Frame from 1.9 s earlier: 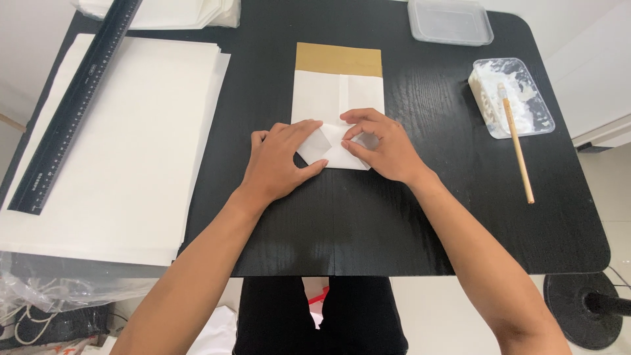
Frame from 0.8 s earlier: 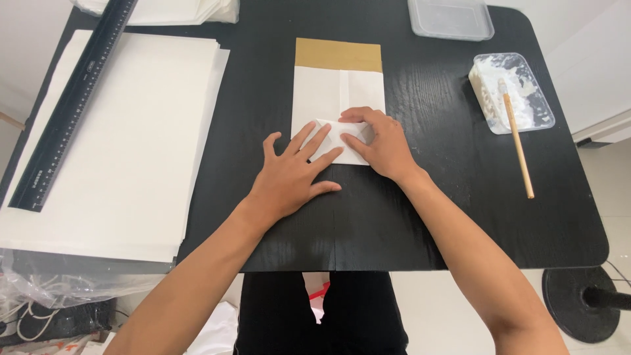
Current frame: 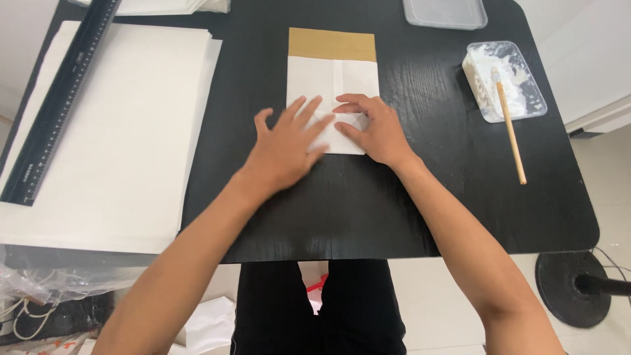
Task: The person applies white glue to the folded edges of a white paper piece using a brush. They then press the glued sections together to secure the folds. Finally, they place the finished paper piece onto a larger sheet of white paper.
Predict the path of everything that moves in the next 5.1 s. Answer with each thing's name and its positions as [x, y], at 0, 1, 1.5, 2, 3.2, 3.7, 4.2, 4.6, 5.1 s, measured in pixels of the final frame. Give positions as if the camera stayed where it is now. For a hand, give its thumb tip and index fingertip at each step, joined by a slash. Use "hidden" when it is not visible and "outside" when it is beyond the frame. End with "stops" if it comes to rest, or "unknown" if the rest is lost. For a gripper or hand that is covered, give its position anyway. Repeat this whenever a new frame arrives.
folded white paper bag: [332, 103] [340, 107] [339, 105] [338, 110] [338, 109] [338, 107] [334, 114] [340, 112] [335, 142]
brown cardboard template: [332, 44] [331, 48] [329, 45] [325, 49] [325, 49] [325, 49] [318, 54] [319, 56] [326, 78]
left hand: [332, 146]/[332, 118] [342, 125]/[339, 114] [343, 126]/[345, 110] [342, 131]/[345, 113] [343, 136]/[345, 119] [343, 137]/[345, 125] [342, 144]/[343, 136] [347, 144]/[349, 142] [341, 172]/[341, 172]
right hand: [338, 126]/[337, 100] [360, 166]/[358, 147] [364, 180]/[366, 158] [344, 186]/[343, 162] [362, 180]/[361, 163] [367, 175]/[362, 162] [377, 177]/[366, 169] [390, 170]/[385, 158] [369, 191]/[362, 170]

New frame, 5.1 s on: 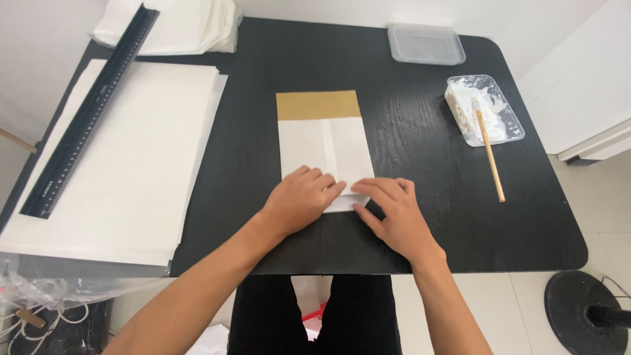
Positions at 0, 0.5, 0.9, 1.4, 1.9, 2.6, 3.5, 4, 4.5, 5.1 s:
folded white paper bag: [326, 162] [322, 203] [316, 238] [318, 208] [309, 200] [309, 198] [305, 157] [309, 155] stops
brown cardboard template: [317, 106] [317, 137] [314, 164] [306, 154] [296, 142] [297, 140] [299, 99] stops
wooden glue brush: [489, 150] [489, 150] [489, 150] [489, 150] [489, 150] [489, 150] [489, 150] [540, 113] [558, 111] [564, 127]
left hand: [332, 190]/[333, 190] [329, 253]/[321, 244] [295, 289]/[304, 282] [314, 269]/[304, 236] [306, 209]/[309, 209] [309, 209]/[313, 209] [288, 183]/[300, 174] [316, 202]/[310, 180] [312, 201]/[310, 188] [311, 201]/[310, 192]
right hand: [358, 207]/[351, 187] [346, 269]/[346, 247] [355, 284]/[350, 285] [378, 234]/[375, 228] [356, 233]/[345, 226] [337, 240]/[326, 227] [474, 172]/[496, 149] [541, 108]/[532, 108] [575, 105]/[570, 110] [564, 126]/[553, 126]

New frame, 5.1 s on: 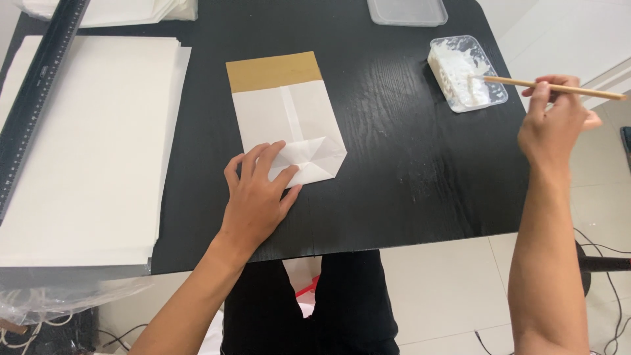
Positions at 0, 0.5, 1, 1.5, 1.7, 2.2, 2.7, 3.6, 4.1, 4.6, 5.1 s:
folded white paper bag: [290, 132] [287, 133] [285, 134] [287, 134] [287, 134] [286, 131] [287, 134] [288, 140] [289, 180] [298, 254] [300, 267]
brown cardboard template: [274, 72] [274, 72] [274, 72] [274, 72] [274, 72] [274, 72] [274, 72] [271, 78] [271, 111] [287, 174] [280, 185]
wooden glue brush: [547, 87] [534, 82] [435, 149] [409, 152] [405, 152] [403, 151] [469, 143] [479, 121] stops
left hand: [296, 183]/[293, 173] [295, 184]/[291, 178] [292, 183]/[289, 182] [296, 185]/[292, 179] [296, 182]/[291, 161] [297, 168]/[300, 131] [298, 165]/[301, 137] [300, 170]/[302, 162] [301, 213]/[303, 215] [302, 299]/[300, 309] [317, 333]/[321, 315]
right hand: [548, 86]/[536, 87] [587, 92]/[568, 94] [459, 145]/[450, 146] [424, 148]/[412, 149] [419, 147]/[408, 149] [418, 147]/[406, 151] [502, 141]/[493, 145] [482, 138]/[503, 99] [460, 206]/[476, 179] [351, 307]/[317, 282] [354, 311]/[317, 277]

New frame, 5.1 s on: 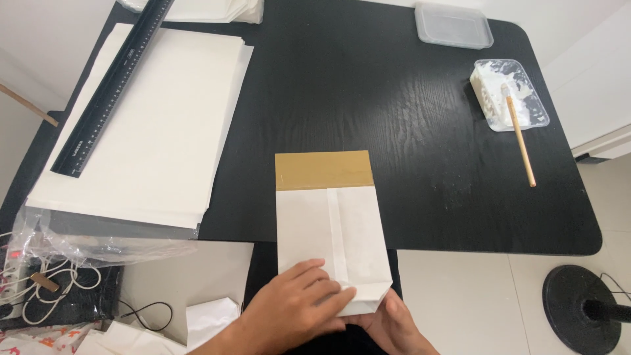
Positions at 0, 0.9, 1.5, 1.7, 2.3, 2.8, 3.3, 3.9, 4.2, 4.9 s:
folded white paper bag: [332, 247] [288, 316] [285, 292] [287, 283] [293, 276] [317, 260] [312, 264] [318, 239] [318, 210] [384, 245]
brown cardboard template: [323, 170] [241, 270] [243, 247] [239, 241] [240, 229] [274, 197] [263, 199] [273, 165] [277, 134] [230, 150]
left hand: [344, 309]/[350, 292] [198, 256]/[184, 294] [200, 234]/[193, 261] [194, 232]/[187, 270] [189, 219]/[183, 257] [229, 179]/[207, 227] [215, 180]/[193, 229] [238, 143]/[198, 195] [245, 113]/[200, 166] [91, 59]/[68, 124]
right hand: [382, 292]/[344, 263] [342, 332]/[343, 318] [328, 320]/[322, 315] [327, 312]/[321, 304] [335, 309]/[335, 291] [356, 306]/[364, 310] [354, 312]/[365, 316] [363, 293]/[362, 282] [359, 273]/[354, 267] [413, 278]/[412, 268]

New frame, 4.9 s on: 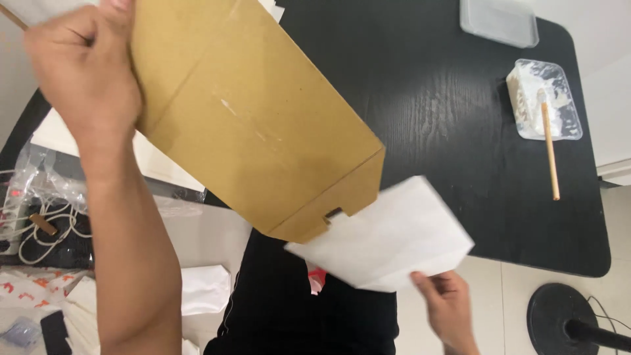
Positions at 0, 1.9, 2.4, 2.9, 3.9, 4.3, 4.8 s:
folded white paper bag: [389, 239] hidden hidden outside outside stops
brown cardboard template: [251, 118] [326, 149] stops
long black ruler: hidden [101, 1] [108, 8] [112, 8] [136, 5] [140, 3] [142, 6]
left hand: outside/[86, 64] outside outside outside [160, 6]/outside [163, 12]/outside [165, 12]/outside

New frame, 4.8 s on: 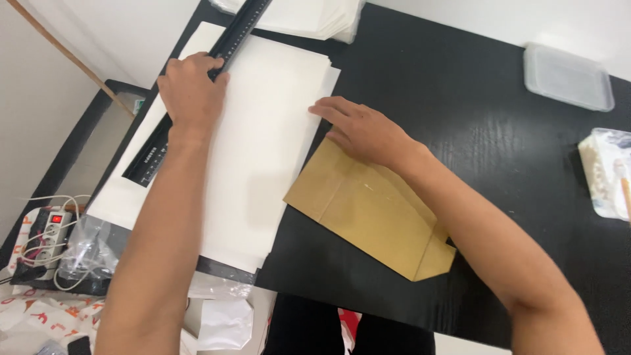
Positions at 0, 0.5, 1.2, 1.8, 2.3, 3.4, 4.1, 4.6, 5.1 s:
brown cardboard template: [367, 209] [367, 209] [367, 209] [468, 278] [550, 320] [432, 189] [443, 167] [439, 166] [446, 161]
flat white paper sheet: [251, 158] [248, 158] [336, 202] [407, 204] [414, 193] [417, 244] [417, 244] [417, 244] [419, 224]
left hand: [224, 76]/[218, 62] [220, 80]/[220, 63] [230, 85]/[222, 63] [407, 193]/[400, 179] [408, 185]/[405, 169] outside unknown
right hand: [330, 132]/[313, 110] [320, 124]/[316, 132] [397, 213]/[396, 211] [506, 334]/[508, 296] outside [479, 210]/[486, 174] [488, 183]/[497, 164] [494, 178]/[506, 164] [498, 181]/[505, 169]

